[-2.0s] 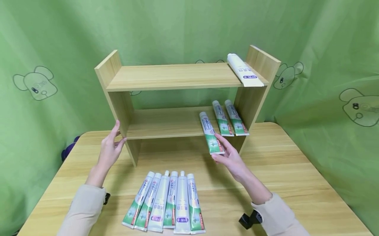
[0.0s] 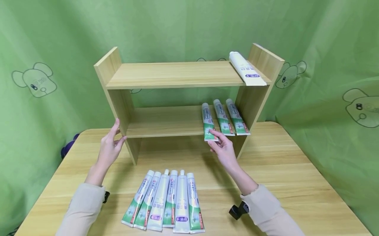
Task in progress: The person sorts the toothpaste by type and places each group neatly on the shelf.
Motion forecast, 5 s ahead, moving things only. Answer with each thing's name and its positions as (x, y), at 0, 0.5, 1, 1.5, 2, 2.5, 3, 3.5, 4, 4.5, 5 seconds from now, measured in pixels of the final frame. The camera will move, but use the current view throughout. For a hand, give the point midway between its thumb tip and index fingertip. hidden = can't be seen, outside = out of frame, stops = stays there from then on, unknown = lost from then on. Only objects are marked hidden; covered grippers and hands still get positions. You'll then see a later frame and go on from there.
right hand: (218, 136) (220, 132) (220, 131) (219, 133) (220, 138) (219, 144) (217, 155) (215, 163) (212, 167) (209, 171) (209, 175)

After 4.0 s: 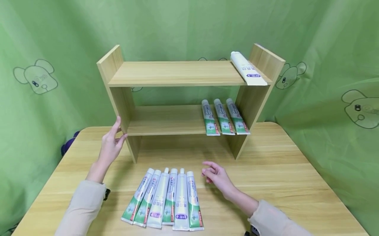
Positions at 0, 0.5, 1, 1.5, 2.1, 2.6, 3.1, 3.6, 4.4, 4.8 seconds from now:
green and white toothpaste tube: (194, 201) (194, 201) (194, 201) (194, 201) (194, 201) (193, 200) (194, 200) (195, 201) (198, 191) (198, 182)
right hand: (212, 166) (209, 170) (209, 173) (206, 180) (205, 183) (202, 187) (202, 189) (202, 189) (206, 179) (206, 173)

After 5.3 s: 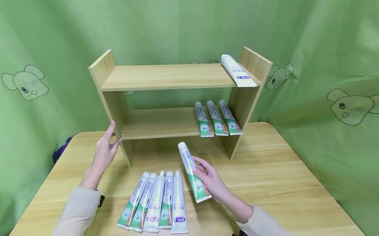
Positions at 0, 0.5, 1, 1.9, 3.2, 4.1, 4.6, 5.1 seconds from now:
green and white toothpaste tube: (193, 172) (193, 159) (192, 149) (190, 141) (190, 134) (189, 131) (188, 128) (188, 124)
right hand: (201, 162) (204, 153) (203, 147) (202, 142) (204, 141) (202, 142) (200, 140) (198, 138)

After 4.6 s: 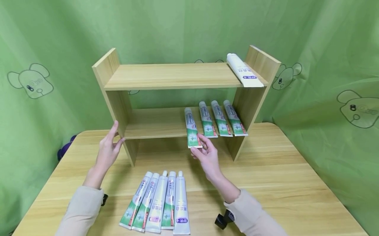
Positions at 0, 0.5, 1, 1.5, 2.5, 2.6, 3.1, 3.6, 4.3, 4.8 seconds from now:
green and white toothpaste tube: (192, 128) (191, 124) (191, 122) stops
right hand: (204, 141) (202, 138) (201, 137) (201, 136) (205, 141) (205, 143) (205, 153) (203, 159) (202, 167) (197, 177)

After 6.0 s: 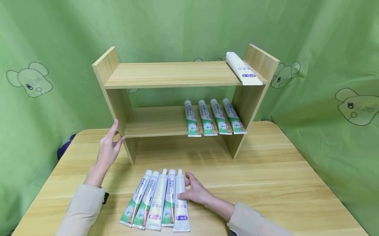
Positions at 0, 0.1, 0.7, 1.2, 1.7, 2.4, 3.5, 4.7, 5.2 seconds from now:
white toothpaste tube with purple logo: (181, 201) (181, 201) (182, 200) (183, 201) (184, 200) (189, 196) (188, 188) (185, 184) (189, 180)
right hand: (192, 183) (191, 183) (193, 185) (191, 186) (192, 186) (196, 182) (198, 180) (196, 177) (200, 175)

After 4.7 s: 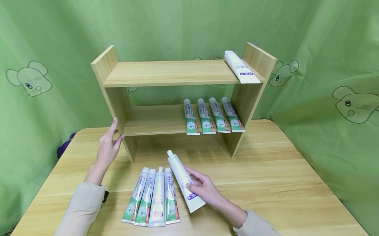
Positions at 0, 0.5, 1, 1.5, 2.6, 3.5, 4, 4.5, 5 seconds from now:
white toothpaste tube with purple logo: (184, 182) (188, 178) (194, 173) (202, 163) (212, 132) (228, 99) (229, 88) (224, 83) (224, 80)
right hand: (194, 175) (199, 173) (205, 168) (213, 159) (225, 130) (242, 95) (242, 90) (238, 85) (236, 85)

